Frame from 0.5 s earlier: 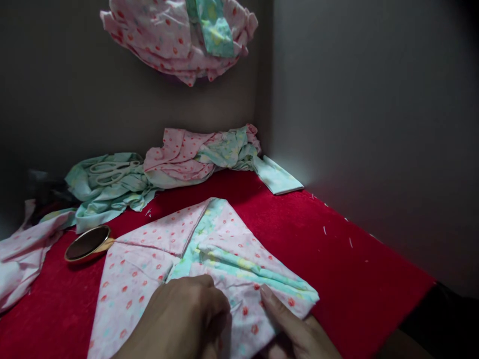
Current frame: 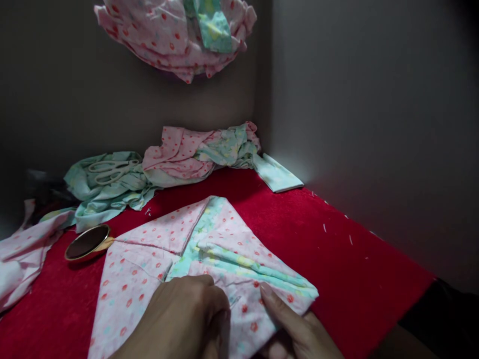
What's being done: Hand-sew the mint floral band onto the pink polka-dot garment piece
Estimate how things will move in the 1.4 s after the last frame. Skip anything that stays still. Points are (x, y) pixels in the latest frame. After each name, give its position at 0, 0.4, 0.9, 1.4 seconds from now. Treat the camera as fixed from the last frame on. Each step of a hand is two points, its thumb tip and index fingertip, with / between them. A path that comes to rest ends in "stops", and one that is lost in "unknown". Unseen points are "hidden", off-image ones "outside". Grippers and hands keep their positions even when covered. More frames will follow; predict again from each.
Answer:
pink polka-dot garment piece with mint floral band: (201, 269) (201, 269) (196, 277) (195, 279)
left hand: (214, 318)/(214, 346) (221, 318)/(226, 346) (226, 316)/(238, 334) (228, 313)/(243, 334)
right hand: (262, 288)/(245, 282) (260, 282)/(242, 282) (247, 283)/(235, 272) (246, 280)/(235, 267)

